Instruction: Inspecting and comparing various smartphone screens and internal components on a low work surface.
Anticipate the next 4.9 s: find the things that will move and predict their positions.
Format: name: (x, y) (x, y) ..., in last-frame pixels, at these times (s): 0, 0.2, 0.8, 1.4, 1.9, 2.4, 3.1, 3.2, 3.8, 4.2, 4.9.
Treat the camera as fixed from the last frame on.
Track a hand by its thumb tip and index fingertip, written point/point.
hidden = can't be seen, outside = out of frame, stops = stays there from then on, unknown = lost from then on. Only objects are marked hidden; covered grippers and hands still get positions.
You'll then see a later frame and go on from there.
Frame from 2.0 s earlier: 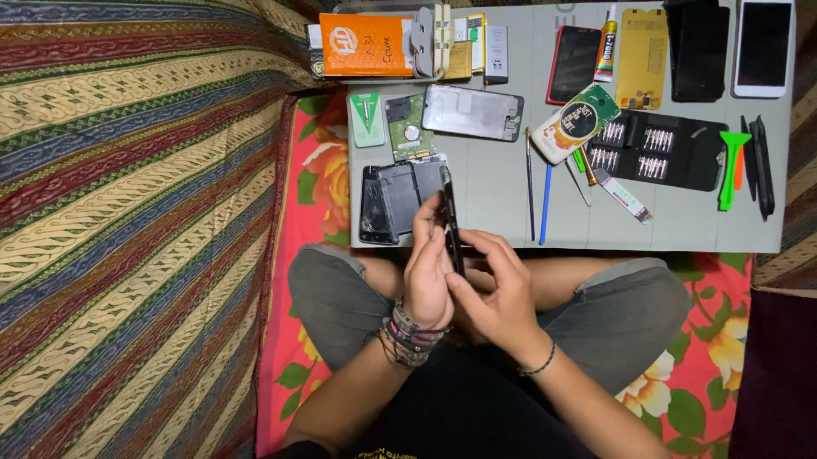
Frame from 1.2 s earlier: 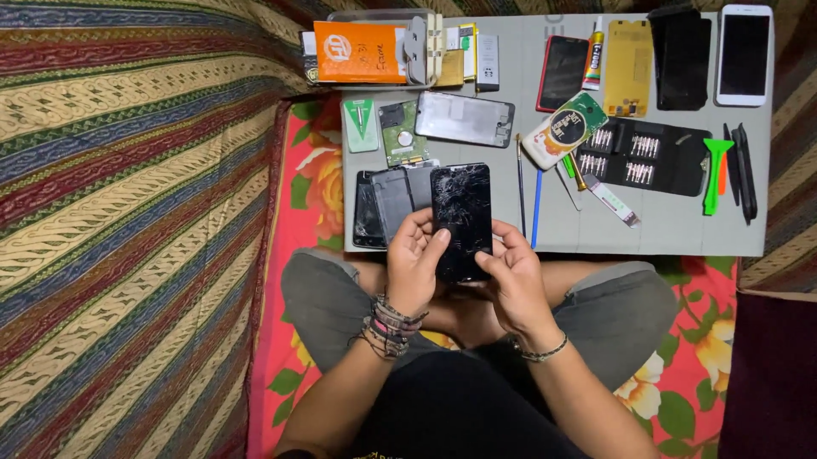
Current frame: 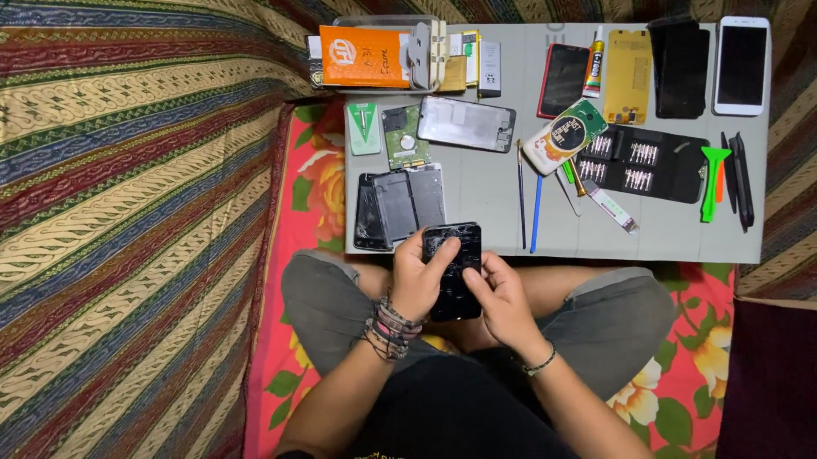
black smartphone with cracked screen: (453, 270) (452, 270) (459, 254) (465, 237) (444, 231) (460, 212) (449, 231) (448, 234) (427, 226) (443, 214) (470, 186)
left hand: (456, 242)/(456, 250) (455, 240)/(455, 252) (458, 255)/(455, 266) (457, 278)/(438, 291) (434, 236)/(424, 224) (444, 237)/(449, 237) (466, 257)/(432, 212) (460, 255)/(431, 213) (432, 242)/(423, 211) (446, 228)/(435, 195) (455, 192)/(478, 179)
right hand: (467, 268)/(459, 270) (459, 273)/(449, 274) (459, 269)/(456, 259) (459, 261)/(462, 260) (442, 260)/(444, 266) (479, 234)/(468, 236) (451, 283)/(457, 256) (447, 291)/(455, 258) (679, 157)/(684, 155) (698, 108)/(749, 100) (714, 113)/(767, 88)

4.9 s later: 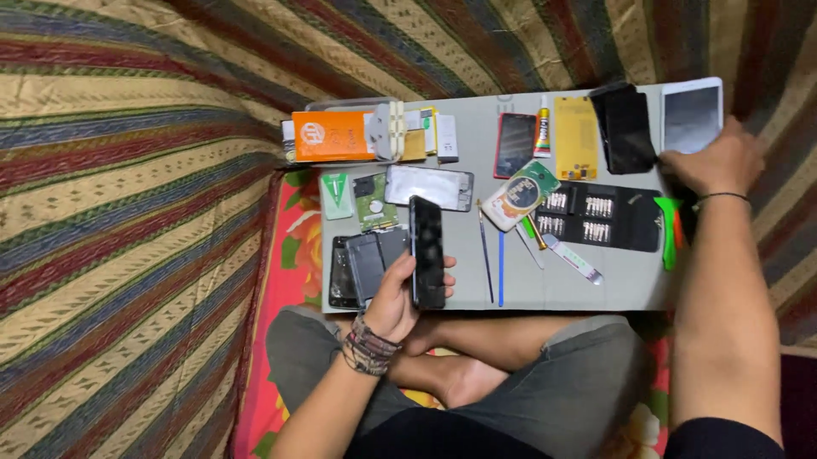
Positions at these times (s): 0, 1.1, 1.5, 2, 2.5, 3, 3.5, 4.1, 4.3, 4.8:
black smartphone with cracked screen: (426, 251) (431, 265) (444, 290) (447, 290) (443, 278) (435, 270) (440, 272) (450, 258) (456, 253) (452, 294)
white smartphone: (692, 120) (507, 272) (502, 282) (509, 283) (496, 309) (420, 356) (426, 351) (440, 335) (461, 322) (495, 294)
left hand: (412, 259)/(436, 243) (397, 269)/(466, 241) (413, 281)/(470, 288) (418, 276)/(472, 289) (414, 271)/(460, 270) (398, 281)/(459, 261) (400, 280)/(462, 268) (412, 284)/(439, 288) (432, 289)/(451, 266) (448, 295)/(452, 276)
right hand: (668, 154)/(714, 128) (528, 287)/(516, 255) (523, 297)/(509, 274) (523, 297)/(504, 269) (522, 325)/(491, 287) (456, 368)/(445, 354) (459, 361)/(446, 346) (469, 350)/(460, 337) (490, 329)/(480, 323) (505, 308)/(485, 270)

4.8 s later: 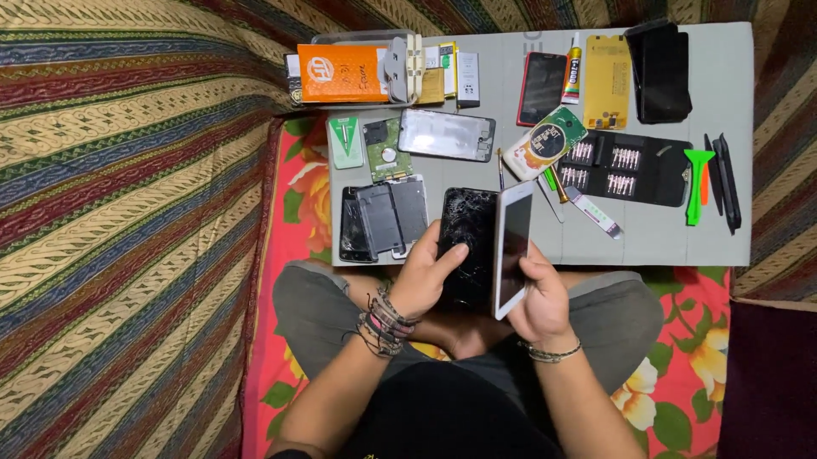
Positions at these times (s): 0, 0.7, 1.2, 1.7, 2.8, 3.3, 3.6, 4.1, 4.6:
black smartphone with cracked screen: (467, 247) (446, 217) (476, 200) hidden hidden hidden hidden hidden hidden
white smartphone: (513, 249) (481, 237) (503, 226) (762, 99) (731, 65) (738, 77) stops
black screen panel with white lettering on its back: (663, 78) (663, 78) (663, 78) (663, 78) (663, 78) (659, 60) (667, 62) (617, 170) (493, 242)
left hand: (463, 248)/(468, 229) (450, 237)/(465, 223) (482, 220)/(495, 210) (541, 221)/(543, 206) (506, 179)/(512, 175) (503, 184)/(509, 179) (507, 184)/(512, 178) (491, 180)/(499, 178) (492, 270)/(483, 220)
right hand: (521, 265)/(502, 225) (496, 249)/(490, 233) (515, 245)/(517, 217) (762, 115)/(779, 99) (733, 70)/(765, 52) (641, 78)/(689, 57) (652, 79)/(694, 58) (661, 161)/(626, 137) (490, 245)/(499, 215)

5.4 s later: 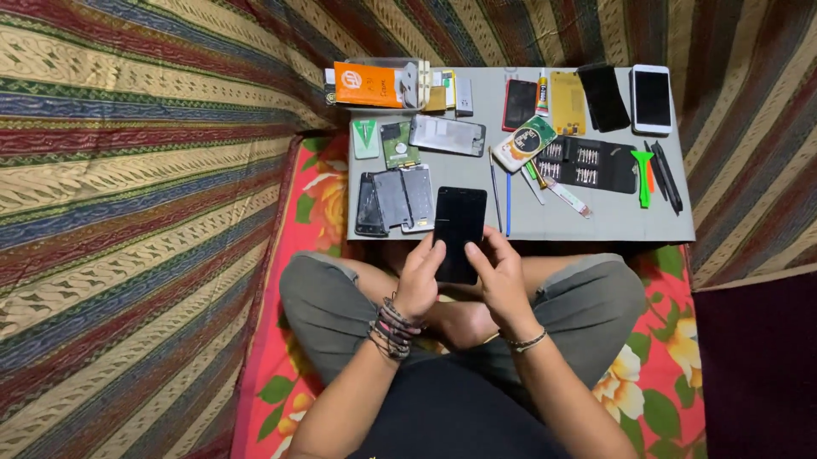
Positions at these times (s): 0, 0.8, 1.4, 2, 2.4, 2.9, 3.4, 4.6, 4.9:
black screen panel with white lettering on its back: (458, 235) (459, 208) (448, 169) (433, 147) stops
small black phone with silver trim: (368, 205) (368, 205) (368, 205) (368, 205) (368, 205) (359, 198) (368, 210) (397, 198) (403, 199)
black phone back cover marked MT12: (392, 198) (392, 198) (392, 194) (398, 186) (437, 209) (459, 197) (428, 191) (399, 200) (404, 201)
left hand: (441, 242)/(455, 224) (405, 230)/(388, 208) (414, 216)/(380, 176) (384, 199)/(379, 171) (403, 213)/(381, 185) (373, 212)/(342, 176) (349, 218)/(373, 191) (366, 194)/(403, 176) (374, 198)/(408, 179)
right hand: (469, 246)/(467, 227) (473, 228)/(473, 208) (468, 199)/(477, 182) (449, 199)/(457, 179) (450, 199)/(451, 191) (473, 194)/(471, 197) (449, 191)/(441, 184) (399, 229)/(388, 207) (395, 227)/(392, 202)

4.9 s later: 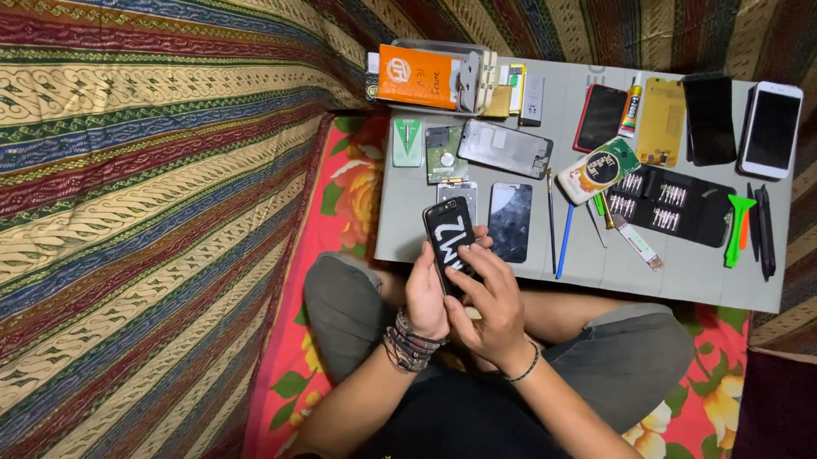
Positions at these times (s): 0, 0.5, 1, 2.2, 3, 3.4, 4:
small black phone with silver trim: (453, 246) (464, 253) (454, 294) (465, 307) (471, 305) (490, 278) (475, 257)
left hand: (422, 244)/(464, 228) (458, 258)/(447, 219) (448, 268)/(452, 270) (458, 323)/(452, 305) (458, 275)/(467, 292) (485, 286)/(458, 315) (468, 258)/(450, 304)
right hand: (445, 295)/(445, 266) (456, 279)/(468, 243) (468, 278)/(455, 287) (468, 329)/(477, 319) (494, 291)/(477, 300) (522, 232)/(512, 271) (476, 263)/(478, 302)

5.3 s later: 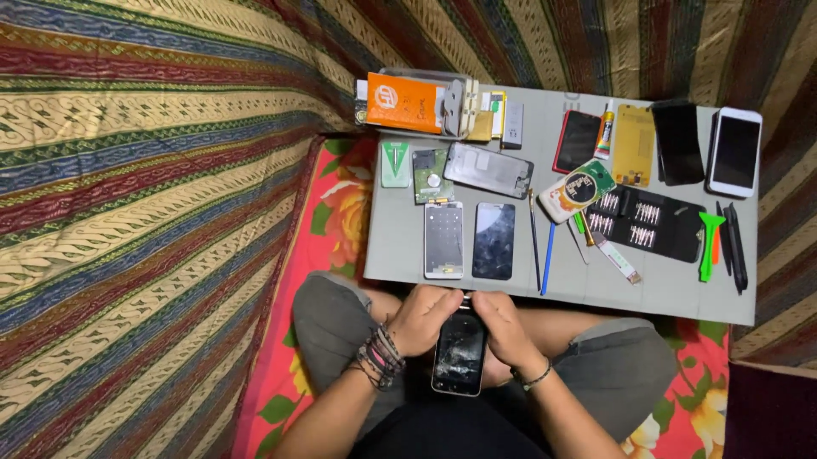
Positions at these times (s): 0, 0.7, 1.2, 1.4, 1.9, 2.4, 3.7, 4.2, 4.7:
black screen panel with white lettering on its back: (493, 241) (493, 241) (493, 241) (493, 241) (493, 241) (493, 241) (477, 237) (393, 257) hidden
small black phone with silver trim: (460, 347) (463, 299) (447, 286) (450, 284) (453, 273) (442, 277) (395, 266) (387, 258) (401, 234)
left hand: (458, 287)/(433, 324) (461, 290)/(444, 333) (445, 273)/(424, 318) (449, 284)/(429, 330) (451, 287)/(439, 332) (429, 271)/(439, 247) (381, 252)/(389, 245) (400, 256)/(374, 236) (415, 255)/(384, 214)
right hand: (478, 290)/(474, 329) (463, 287)/(466, 324) (455, 301)/(467, 338) (454, 298)/(463, 334) (456, 298)/(462, 328) (434, 307)/(462, 311) (475, 267)/(480, 256) (406, 296)/(396, 266) (422, 305)/(416, 275)

